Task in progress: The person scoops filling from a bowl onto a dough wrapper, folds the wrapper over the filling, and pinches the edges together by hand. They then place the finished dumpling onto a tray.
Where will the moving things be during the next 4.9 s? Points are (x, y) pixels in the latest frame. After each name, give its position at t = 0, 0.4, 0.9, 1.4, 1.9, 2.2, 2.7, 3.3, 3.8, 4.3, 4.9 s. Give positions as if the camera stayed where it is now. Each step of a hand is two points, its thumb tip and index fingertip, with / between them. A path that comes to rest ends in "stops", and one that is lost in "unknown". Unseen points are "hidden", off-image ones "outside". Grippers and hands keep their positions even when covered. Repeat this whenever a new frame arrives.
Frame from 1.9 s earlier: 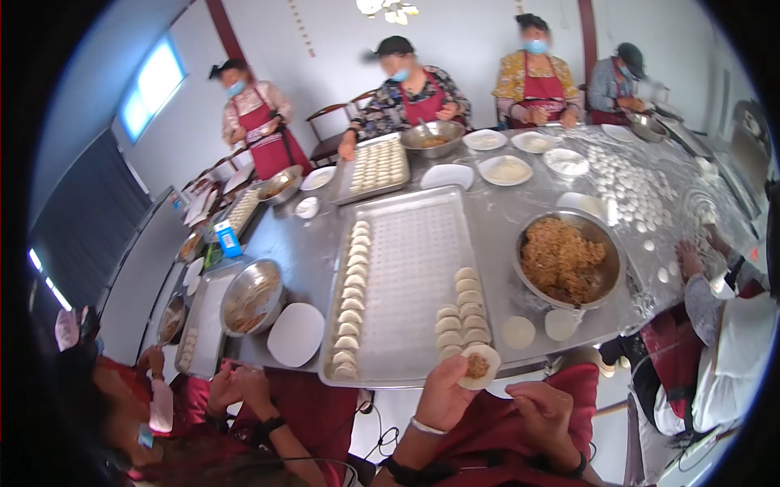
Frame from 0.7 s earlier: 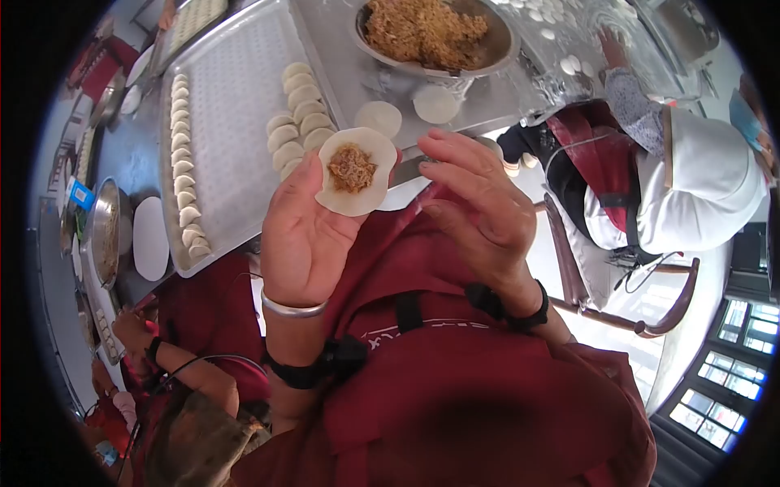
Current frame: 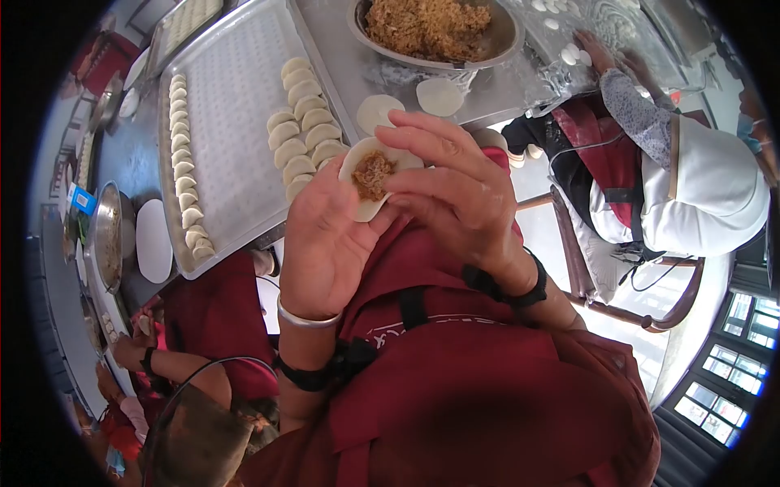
dumpling wrapper with filling: (373, 177) (369, 172) (350, 163) (360, 170) (365, 174) (372, 177) (363, 190) (373, 197) (382, 192) (381, 180) (374, 150)
left hand: (335, 180)/(369, 137) (380, 185)/(377, 143) (341, 173)/(334, 137) (352, 185)/(338, 147) (364, 190)/(353, 151) (364, 191)/(361, 151) (359, 194)/(354, 162) (368, 203)/(367, 163) (378, 201)/(388, 161) (390, 192)/(387, 146) (378, 163)/(377, 126)
right hand: (395, 201)/(396, 181) (383, 178)/(387, 157) (387, 160)/(389, 125) (378, 184)/(381, 157) (389, 180)/(384, 163) (383, 190)/(382, 154) (382, 196)/(388, 178) (384, 209)/(381, 172) (396, 202)/(399, 188) (406, 182)/(405, 166) (399, 153)/(394, 136)

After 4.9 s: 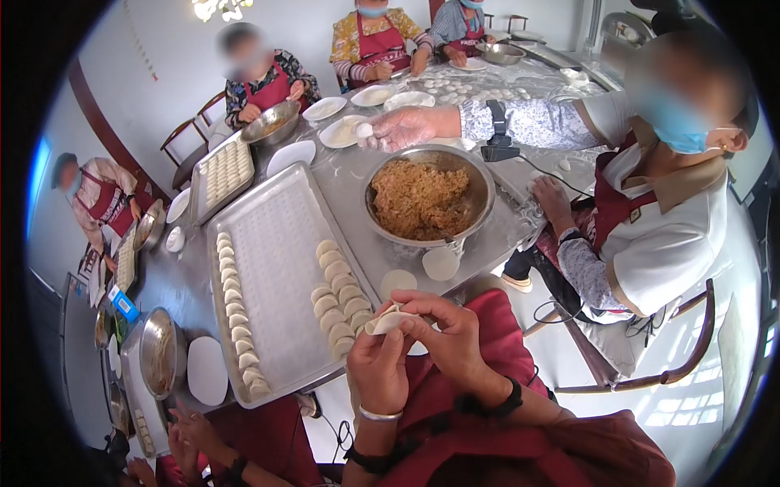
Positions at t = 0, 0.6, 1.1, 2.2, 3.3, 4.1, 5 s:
dumpling wrapper with filling: (390, 321) (383, 328) (391, 332) (393, 347) (403, 351) (417, 355) (407, 342)
left hand: (393, 329)/(390, 304) (389, 334)/(383, 309) (394, 338)/(383, 309) (400, 355)/(394, 318) (407, 351)/(399, 319) (419, 357)/(414, 322) (413, 352)/(403, 323)
right hand: (404, 322)/(401, 312) (399, 326)/(397, 315) (402, 329)/(401, 318) (404, 349)/(401, 338) (408, 358)/(400, 345) (410, 363)/(402, 347) (404, 348)/(397, 326)

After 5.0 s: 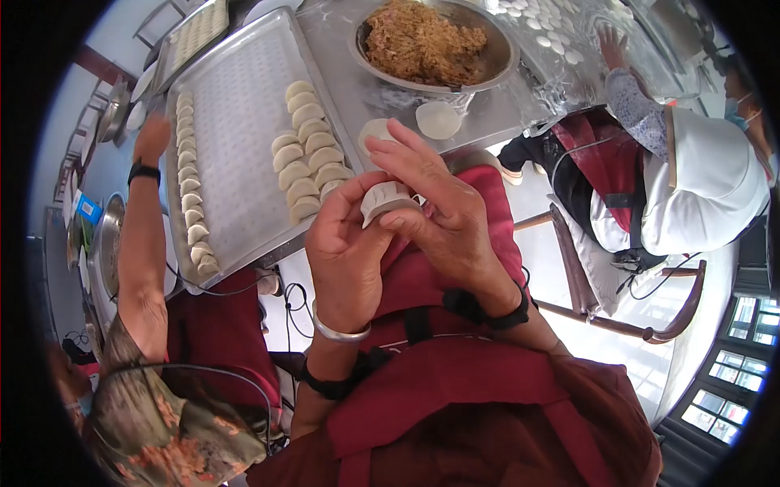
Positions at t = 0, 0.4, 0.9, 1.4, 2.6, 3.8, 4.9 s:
dumpling wrapper with filling: (388, 201) (385, 206) (389, 206) (387, 212) (390, 214) (394, 232) (392, 234)
left hand: (395, 217)/(384, 173) (345, 205)/(374, 162) (364, 209)/(384, 162) (344, 204)/(383, 169) (394, 230)/(395, 180) (393, 239)/(398, 204) (413, 238)/(398, 191)
right hand: (382, 208)/(376, 173) (381, 219)/(378, 163) (396, 210)/(401, 181) (395, 214)/(393, 187) (394, 217)/(397, 196) (387, 232)/(393, 217) (401, 249)/(393, 219)

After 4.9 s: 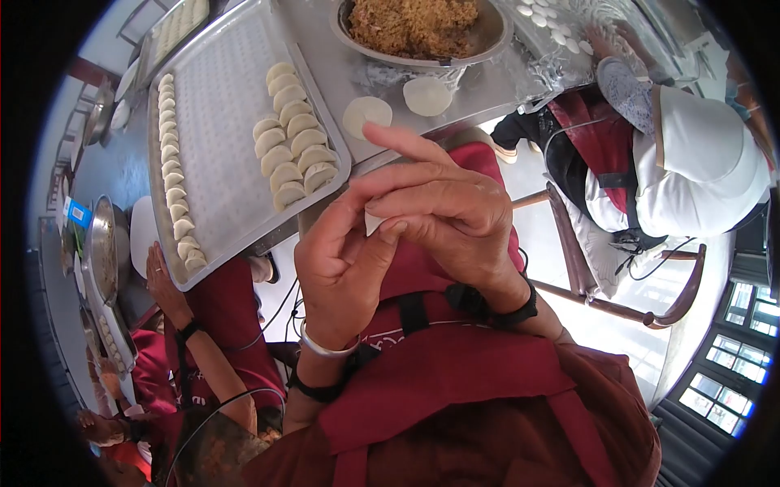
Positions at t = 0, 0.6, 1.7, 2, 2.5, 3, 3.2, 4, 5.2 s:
dumpling wrapper with filling: (374, 220) (358, 210) (371, 226) (372, 242) (325, 226) (221, 129) (245, 108) (261, 108) hidden
flat metal filling spatula: hidden hidden hidden hidden (487, 120) (470, 77) (473, 85) (477, 94) hidden
left hand: (398, 224)/(380, 172) (382, 221)/(372, 159) (351, 221)/(380, 185) (314, 231)/(366, 186) (297, 231)/(324, 186) (221, 128)/(225, 112) (243, 110)/(245, 98) (258, 111)/(262, 100) (389, 213)/(398, 196)
right hand: (385, 237)/(373, 204) (370, 201)/(356, 172) (370, 231)/(363, 179) (394, 259)/(393, 174) (517, 108)/(502, 104) (494, 78)/(494, 78) (496, 79)/(496, 76) (496, 82)/(499, 78) (358, 136)/(357, 117)

